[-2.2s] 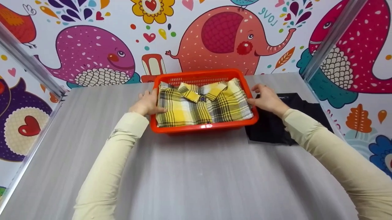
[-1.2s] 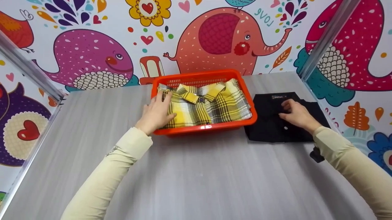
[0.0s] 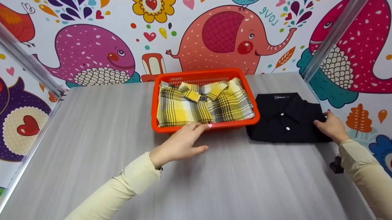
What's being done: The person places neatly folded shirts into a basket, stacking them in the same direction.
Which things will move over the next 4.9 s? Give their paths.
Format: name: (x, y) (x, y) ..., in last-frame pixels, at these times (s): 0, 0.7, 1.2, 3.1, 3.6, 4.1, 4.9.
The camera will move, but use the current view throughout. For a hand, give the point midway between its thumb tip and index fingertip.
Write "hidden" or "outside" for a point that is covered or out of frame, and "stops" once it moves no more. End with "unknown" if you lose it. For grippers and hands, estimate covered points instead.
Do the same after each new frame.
folded black collared shirt: (287, 120) (287, 120) (284, 122) (291, 144) (291, 147) (290, 149) (293, 160)
left hand: (209, 141) (215, 144) (228, 146) (250, 138) (251, 146) (249, 139) (252, 148)
right hand: (320, 120) (321, 119) (324, 123) (327, 150) unknown

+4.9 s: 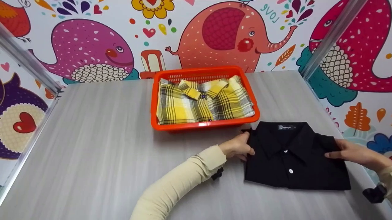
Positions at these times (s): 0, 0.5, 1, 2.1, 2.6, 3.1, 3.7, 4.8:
folded black collared shirt: (293, 158) (287, 162) (278, 162) (234, 157) (221, 140) (215, 124) (209, 97) hidden
left hand: (252, 146) (245, 156) (233, 156) (188, 155) (177, 143) (170, 127) (165, 96) unknown
right hand: (324, 151) (321, 155) (314, 157) (274, 150) (261, 134) (255, 116) (247, 88) unknown

